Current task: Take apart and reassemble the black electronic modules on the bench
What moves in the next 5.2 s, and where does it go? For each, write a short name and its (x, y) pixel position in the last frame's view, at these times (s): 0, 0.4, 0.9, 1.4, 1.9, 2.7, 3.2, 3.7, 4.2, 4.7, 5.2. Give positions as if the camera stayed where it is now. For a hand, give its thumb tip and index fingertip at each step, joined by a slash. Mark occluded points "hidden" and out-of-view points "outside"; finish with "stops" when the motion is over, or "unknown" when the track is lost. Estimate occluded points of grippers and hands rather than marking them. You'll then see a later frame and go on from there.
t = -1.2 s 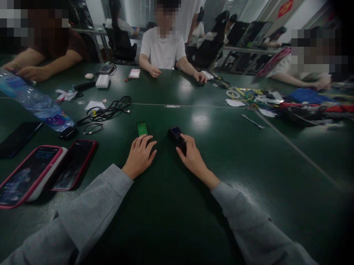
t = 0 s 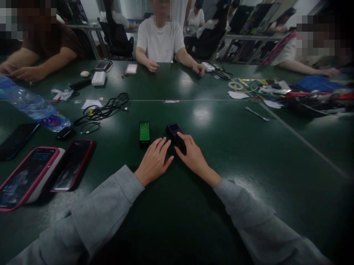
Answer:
black plastic module case: (175, 137) (172, 142) (171, 142) (166, 141) (166, 143) (166, 143) (161, 146) (160, 144) (161, 143) (157, 146) (197, 124)
green circuit board with screen: (174, 131) (170, 135) (171, 137) (166, 134) (165, 138) (167, 135) (159, 138) (159, 137) (161, 137) (159, 142) (157, 146)
left hand: (172, 157)/(169, 142) (169, 140)/(159, 131) (171, 143)/(160, 130) (167, 144)/(154, 131) (165, 148)/(157, 133) (159, 136)/(169, 137) (151, 131)/(167, 135) (150, 131)/(166, 135) (145, 131)/(167, 133) (144, 132)/(165, 133) (145, 131)/(164, 132)
right hand: (176, 148)/(177, 134) (173, 155)/(172, 138) (178, 146)/(179, 133) (170, 144)/(172, 136) (169, 148)/(171, 138) (170, 144)/(170, 137) (161, 153)/(166, 138) (158, 156)/(157, 138) (159, 159)/(162, 144) (157, 161)/(160, 145) (192, 131)/(198, 118)

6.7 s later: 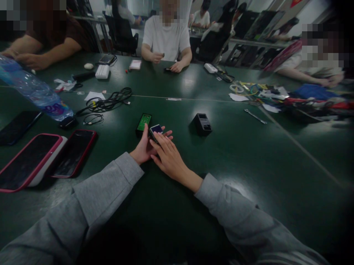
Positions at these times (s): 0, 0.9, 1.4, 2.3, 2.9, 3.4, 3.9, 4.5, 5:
black plastic module case: (143, 126) (143, 126) (143, 126) (144, 124) (164, 131) (160, 137) (154, 141) (175, 116) (174, 113)
green circuit board with screen: (157, 133) (188, 120) (185, 122) stops
green circuit board with screen: (144, 121) (144, 121) (144, 121) (145, 122) (158, 131) hidden hidden (150, 137) (149, 136)
left hand: (148, 124)/(165, 126) (149, 123)/(167, 129) (154, 124)/(170, 129) (151, 127)/(146, 115) (164, 133)/(162, 124) (157, 128)/(158, 126) (148, 122)/(165, 127) (142, 123)/(160, 124) (142, 121)/(159, 123)
right hand: (153, 154)/(149, 139) (186, 126)/(187, 114) (181, 128)/(186, 117) (176, 131)/(175, 119) (164, 136)/(164, 127) (157, 140)/(164, 126) (147, 152)/(162, 127) (165, 132)/(181, 109) (170, 124)/(179, 107)

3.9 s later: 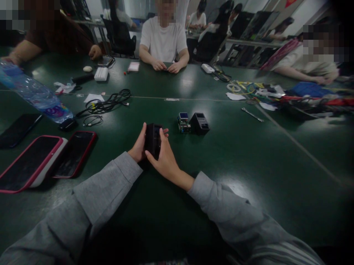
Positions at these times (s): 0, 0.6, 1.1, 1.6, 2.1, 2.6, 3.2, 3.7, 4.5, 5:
black plastic module case: (153, 141) (173, 115) (173, 113) (166, 119) (164, 122) stops
green circuit board with screen: hidden (150, 137) (148, 136) (145, 134) (145, 134) (146, 134) (146, 132) (142, 122) stops
left hand: (147, 122)/(164, 127) (141, 123)/(159, 124) (141, 122)/(158, 123) (138, 121)/(155, 121) (139, 121)/(155, 121) (139, 120)/(156, 121) (140, 119)/(157, 121) (130, 117)/(132, 114) (134, 117)/(136, 114) unknown
right hand: (146, 152)/(161, 127) (164, 132)/(179, 109) (169, 124)/(177, 107) (165, 128)/(170, 111) (163, 130)/(166, 116) (149, 138)/(154, 118) (142, 141)/(141, 123) (138, 128)/(139, 114) (147, 142)/(143, 127) (176, 129)/(171, 119)

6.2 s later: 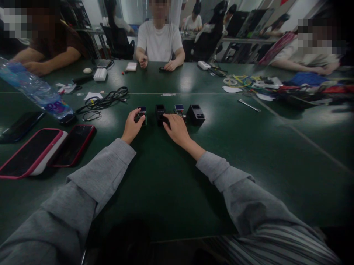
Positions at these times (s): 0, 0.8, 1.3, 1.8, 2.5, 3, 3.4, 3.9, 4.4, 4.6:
green circuit board with screen: (180, 111) (180, 111) (180, 111) (180, 111) (180, 111) (178, 114) (167, 115) stops
left hand: (143, 117)/(142, 109) (148, 118)/(148, 111) (154, 124)/(150, 112) (155, 128)/(150, 112) stops
right hand: (165, 123)/(164, 115) (164, 124)/(163, 117) (161, 127)/(160, 118) (161, 127)/(160, 119) (165, 121)/(163, 116) (178, 119)/(175, 110) (169, 117)/(166, 116) (173, 115)/(169, 112) (206, 107)/(205, 105) (195, 109)/(195, 106)

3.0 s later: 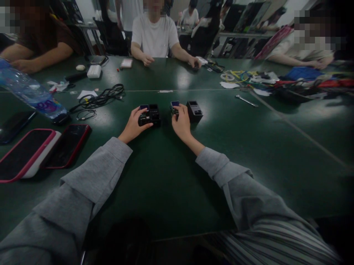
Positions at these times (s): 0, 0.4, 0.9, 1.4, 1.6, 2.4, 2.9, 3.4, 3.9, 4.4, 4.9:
black plastic module case: (195, 111) (195, 111) (195, 111) (195, 111) (192, 110) (174, 115) stops
green circuit board with screen: (175, 110) (164, 112) (163, 113) (164, 114) (164, 114) (164, 114) (164, 111) (163, 112) stops
left hand: (152, 126)/(146, 110) (152, 126)/(147, 110) (152, 125)/(146, 110) (151, 125)/(146, 110) (151, 125)/(146, 110) (151, 125)/(146, 110) (154, 129)/(158, 117) (153, 127)/(158, 117) (141, 113)/(138, 108) (142, 115)/(140, 109) (144, 117)/(142, 110)
right hand: (175, 116)/(173, 107) (166, 114)/(163, 113) (170, 112)/(166, 109) (204, 103)/(202, 101) (193, 106)/(192, 103) (179, 112)/(175, 107) (161, 130)/(159, 117) (164, 128)/(160, 116) (170, 127)/(171, 110) stops

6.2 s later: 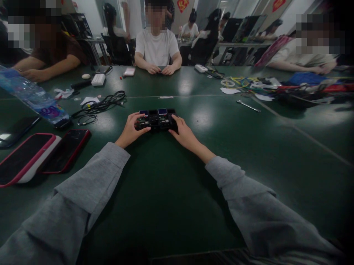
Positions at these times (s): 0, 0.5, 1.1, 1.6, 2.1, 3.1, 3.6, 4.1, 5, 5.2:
black plastic module case: (173, 120) (171, 119) (175, 117) (176, 118) (180, 117) (251, 141) (337, 171) stops
green circuit board with screen: (164, 119) (164, 119) (164, 119) (164, 119) (164, 119) (164, 119) (164, 119) (164, 118) (169, 119) (171, 118)
right hand: (170, 131)/(171, 115) (170, 131)/(171, 115) (178, 123)/(180, 115) (179, 123)/(180, 115) (182, 118)/(188, 112) unknown

